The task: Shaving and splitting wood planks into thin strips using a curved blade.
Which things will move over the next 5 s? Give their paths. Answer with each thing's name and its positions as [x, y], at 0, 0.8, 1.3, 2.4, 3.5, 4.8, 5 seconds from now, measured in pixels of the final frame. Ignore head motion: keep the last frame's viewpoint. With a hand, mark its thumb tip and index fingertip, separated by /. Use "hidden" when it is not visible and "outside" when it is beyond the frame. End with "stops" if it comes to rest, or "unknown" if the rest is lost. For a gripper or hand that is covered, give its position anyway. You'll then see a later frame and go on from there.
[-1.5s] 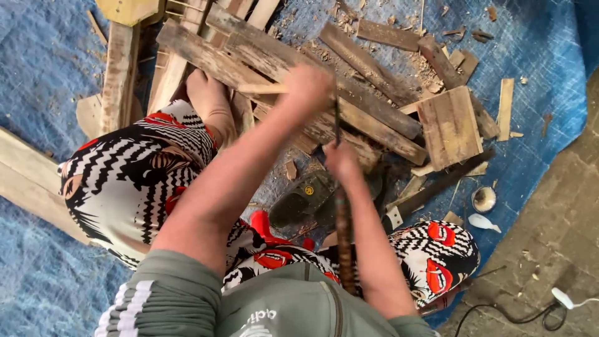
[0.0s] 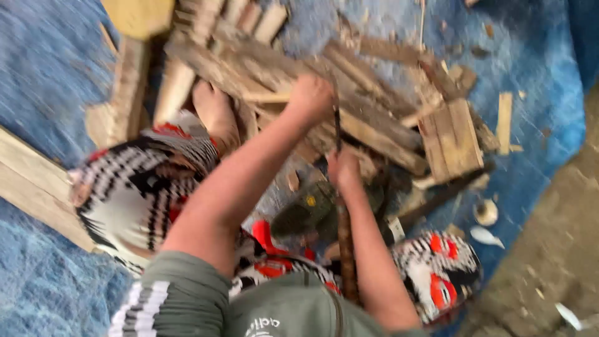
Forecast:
curved blade with wooden handle: [342, 190] [340, 184] [343, 181] [348, 186] [391, 139] [340, 179] [341, 177]
thin pale wood strip: [286, 97] [294, 83] [290, 84] [288, 102] [281, 96] stops
left hand: [326, 95]/[322, 96] [319, 106]/[311, 99] [326, 122]/[299, 103] [319, 101]/[318, 102] [321, 113]/[305, 101] [312, 107]/[306, 105] [313, 106]/[308, 102]
right hand: [337, 151]/[337, 152] [329, 156]/[331, 158] [327, 155]/[324, 154] [357, 134]/[348, 147] [369, 131]/[362, 132] [331, 148]/[330, 152] [336, 146]/[336, 153]

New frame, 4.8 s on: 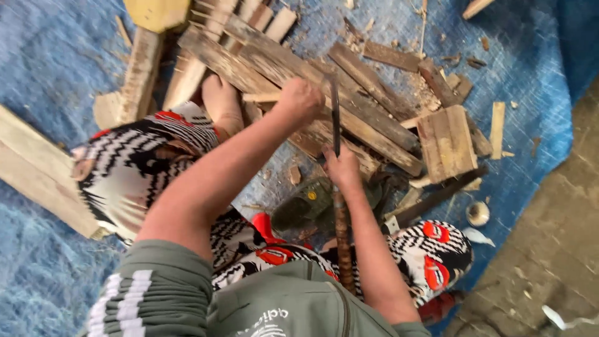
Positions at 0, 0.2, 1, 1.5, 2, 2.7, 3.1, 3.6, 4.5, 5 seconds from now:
curved blade with wooden handle: [338, 181] [339, 178] [336, 172] [341, 180] [389, 146] [346, 181] [341, 179] [341, 176] [346, 175] [349, 176]
thin pale wood strip: [284, 98] [284, 94] [282, 88] [286, 105] [289, 104] [288, 94] [284, 94] [285, 90] [293, 103] [296, 99]
left hand: [312, 109]/[306, 107] [313, 107]/[308, 104] [318, 109]/[297, 94] [308, 112]/[309, 112] [312, 105]/[314, 110] [320, 105]/[311, 103] [315, 94]/[315, 94] [310, 95]/[308, 101] [318, 99]/[320, 104] [323, 108]/[312, 105]
right hand: [330, 150]/[329, 153] [334, 147]/[334, 154] [327, 148]/[325, 153] [335, 153]/[339, 154] [367, 149]/[362, 152] [338, 149]/[333, 155] [340, 150]/[343, 148] [327, 148]/[328, 149] [332, 170]/[342, 153] [334, 183]/[342, 184]

